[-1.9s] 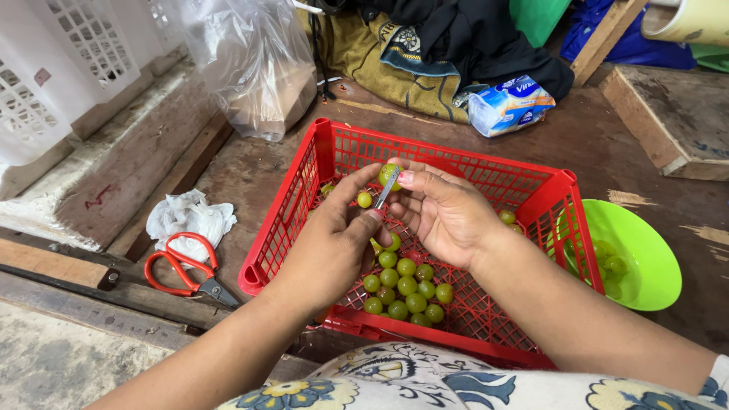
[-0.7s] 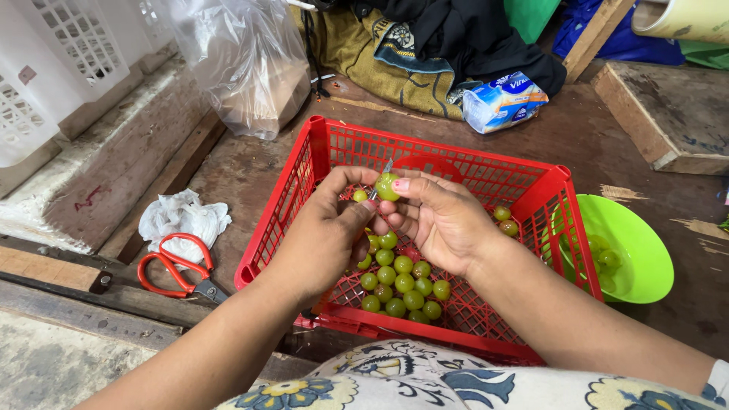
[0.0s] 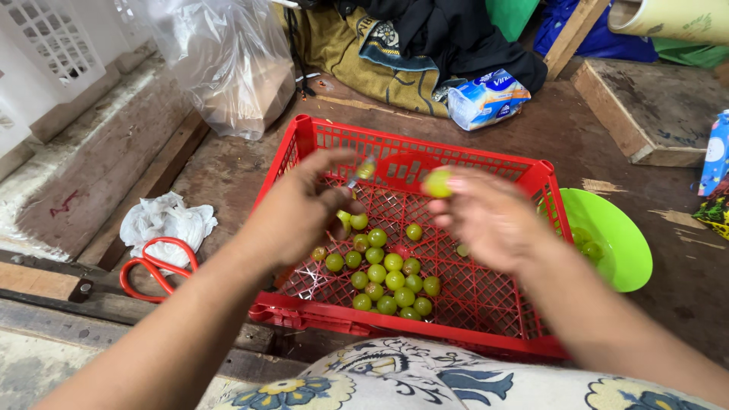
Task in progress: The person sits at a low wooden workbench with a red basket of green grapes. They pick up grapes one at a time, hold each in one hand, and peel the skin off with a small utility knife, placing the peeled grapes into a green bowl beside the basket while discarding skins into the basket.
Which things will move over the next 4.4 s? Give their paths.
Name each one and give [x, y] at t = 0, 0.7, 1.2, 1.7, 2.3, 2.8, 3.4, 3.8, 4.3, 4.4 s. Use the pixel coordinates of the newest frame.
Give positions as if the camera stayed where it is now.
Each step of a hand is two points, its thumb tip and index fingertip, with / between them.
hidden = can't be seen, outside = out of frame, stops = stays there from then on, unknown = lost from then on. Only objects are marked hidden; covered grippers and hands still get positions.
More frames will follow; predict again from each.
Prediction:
orange utility knife: [328, 213] [277, 250] [282, 250] [362, 224] [364, 228] [365, 232] [365, 225] [363, 225] [358, 221] [358, 222]
green grape: hidden hidden [380, 236] [405, 178] [394, 183] [392, 190] stops
left hand: [345, 194]/[354, 162] [295, 203]/[308, 178] [293, 203]/[305, 182] [377, 210]/[379, 169] [382, 217]/[383, 176] [383, 221]/[387, 188] [382, 210]/[387, 190] [379, 209]/[384, 190] stops
right hand: [457, 185]/[441, 176] [525, 203]/[521, 187] [378, 246]/[372, 227] [421, 181]/[402, 163] [411, 185]/[400, 168] [410, 194]/[400, 177] [407, 195]/[398, 181] [412, 192]/[399, 180] [411, 190]/[399, 178] [410, 193]/[397, 183]

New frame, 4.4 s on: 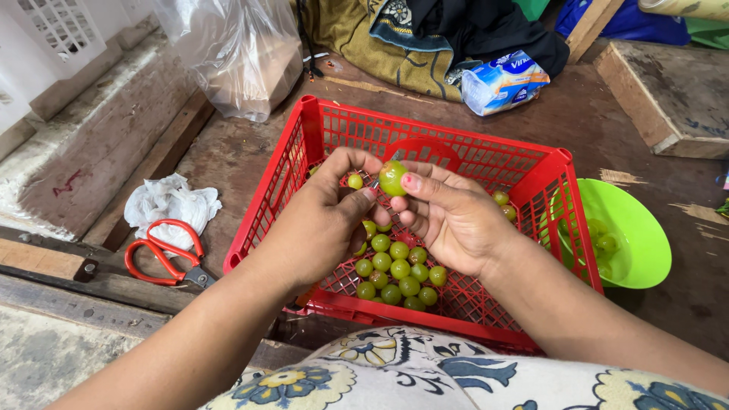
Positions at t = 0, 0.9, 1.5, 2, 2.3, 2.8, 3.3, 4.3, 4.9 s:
orange utility knife: [358, 207] [282, 252] [286, 247] [274, 235] [284, 231] [280, 228] [299, 253] [350, 220] [377, 220]
green grape: [394, 179] [446, 176] hidden hidden hidden hidden hidden hidden hidden
green grape: [365, 207] [365, 207] [365, 207] [365, 207] [365, 205] [373, 174] [397, 178] [422, 184] [426, 179]
left hand: [378, 190]/[383, 174] [292, 201]/[296, 171] [298, 197]/[310, 170] [280, 171]/[294, 162] [284, 172]/[306, 170] [278, 165]/[307, 165] [316, 198]/[333, 175] [364, 204]/[380, 175] [398, 212]/[413, 166]
right hand: [414, 178]/[402, 168] [457, 175]/[450, 161] [622, 254]/[628, 244] [427, 183]/[422, 175] [367, 210]/[368, 194] [391, 174]/[377, 161] [414, 175]/[395, 158] [431, 188]/[411, 167] [440, 182]/[431, 167]

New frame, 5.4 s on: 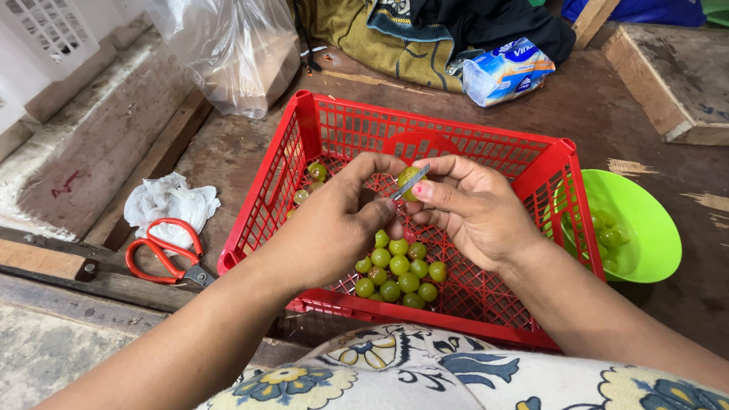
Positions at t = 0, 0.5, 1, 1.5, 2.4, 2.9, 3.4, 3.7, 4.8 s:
orange utility knife: [374, 218] [358, 212] [357, 213] [284, 223] [270, 235] [275, 228] [289, 237] [313, 251] [263, 215]
green grape: [412, 183] [406, 183] [398, 192] [567, 142] hidden hidden hidden hidden hidden
brown-spotted green grape: [364, 225] [364, 225] [364, 225] [364, 225] [364, 225] [363, 215] [398, 198] [397, 193] [302, 227]
left hand: [397, 203]/[406, 170] [381, 202]/[393, 178] [382, 198]/[391, 183] [315, 184]/[312, 169] [282, 179]/[305, 169] [285, 180]/[302, 157] [305, 183]/[326, 162] [335, 196]/[360, 167] [263, 164]/[278, 141]
right hand: [428, 183]/[421, 170] [426, 182]/[416, 170] [416, 190]/[407, 180] [573, 149]/[575, 124] [381, 215]/[364, 205] [369, 221]/[352, 203] [415, 194]/[396, 186] [415, 193]/[403, 177] [351, 186]/[332, 176]

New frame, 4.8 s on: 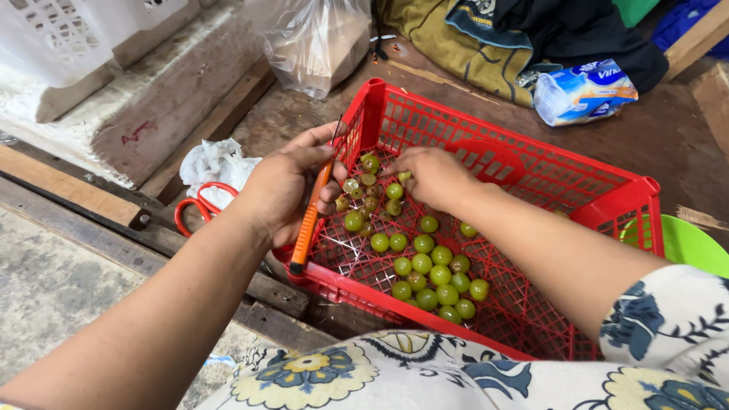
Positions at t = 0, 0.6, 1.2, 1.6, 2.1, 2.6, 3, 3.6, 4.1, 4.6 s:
green grape: [394, 191] [441, 163] [510, 174] hidden hidden hidden hidden hidden hidden hidden
green grape: [408, 177] [408, 177] [408, 177] [408, 177] [408, 177] [411, 164] [460, 152] [602, 210] hidden hidden
left hand: [327, 150]/[344, 129] [329, 151]/[348, 131] [328, 152]/[349, 134] [330, 156]/[352, 136] [331, 154]/[352, 136] [340, 155]/[359, 138] [334, 155]/[355, 137] [330, 155]/[351, 137] [328, 154]/[350, 136] [331, 147]/[352, 127]
right hand: [401, 186]/[384, 172] [458, 174]/[439, 149] [526, 177]/[512, 158] [696, 284]/[701, 272] [501, 178]/[496, 169] [407, 173]/[400, 154] [476, 147]/[453, 130] [612, 215]/[594, 190] outside/[725, 180] [378, 160]/[370, 146]

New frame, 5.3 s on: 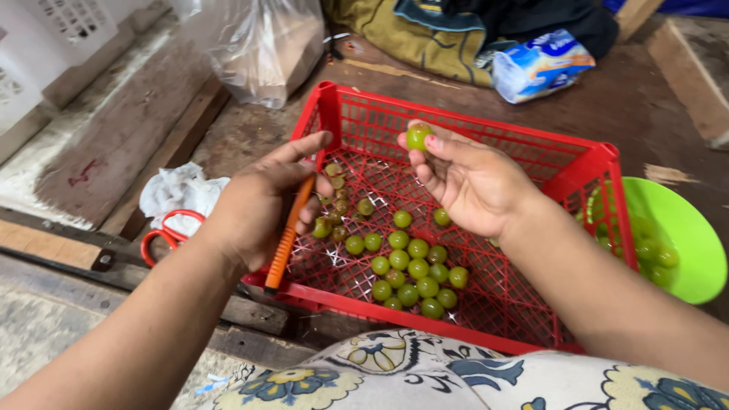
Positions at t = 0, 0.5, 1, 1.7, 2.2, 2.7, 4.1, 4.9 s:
orange utility knife: [292, 223] [402, 227] [398, 221] [404, 216] [402, 218] [398, 215] [261, 215] [261, 211]
brown-spotted green grape: [419, 138] [458, 171] [447, 171] [452, 173] [453, 179] [453, 183] hidden hidden
green grape: [402, 219] hidden hidden hidden hidden hidden [399, 221] [462, 167]
left hand: [305, 165]/[329, 139] [425, 221]/[436, 159] [423, 213]/[436, 164] [431, 201]/[445, 167] [427, 204]/[442, 174] [422, 203]/[437, 177] [287, 165]/[293, 153] [284, 165]/[296, 158]
right hand: [434, 141]/[417, 130] [480, 183]/[470, 158] [466, 182]/[458, 160] [469, 184]/[464, 160] [474, 190]/[462, 166] [474, 189]/[460, 169] [395, 231]/[388, 211] [486, 165]/[461, 147]

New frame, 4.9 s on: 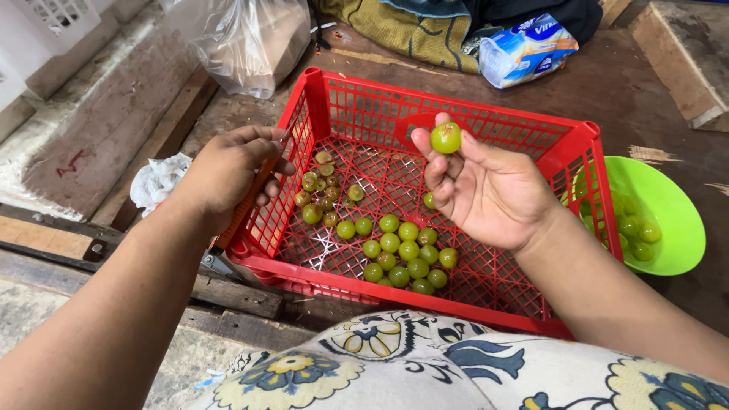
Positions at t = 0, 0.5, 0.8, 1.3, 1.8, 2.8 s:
orange utility knife: [253, 192] [368, 180] [388, 200] [396, 204] [393, 205] [271, 202]
green grape: [445, 138] [443, 138] [436, 151] [442, 154] [442, 158] [323, 146]
left hand: [274, 147]/[286, 140] [385, 168]/[387, 120] [414, 187]/[420, 143] [421, 191]/[429, 144] [418, 195]/[428, 147] [272, 148]/[290, 128]
right hand: [469, 137]/[445, 121] [466, 138]/[446, 123] [455, 158]/[441, 140] [460, 161]/[446, 144] [462, 160]/[452, 147] [387, 228]/[384, 206]

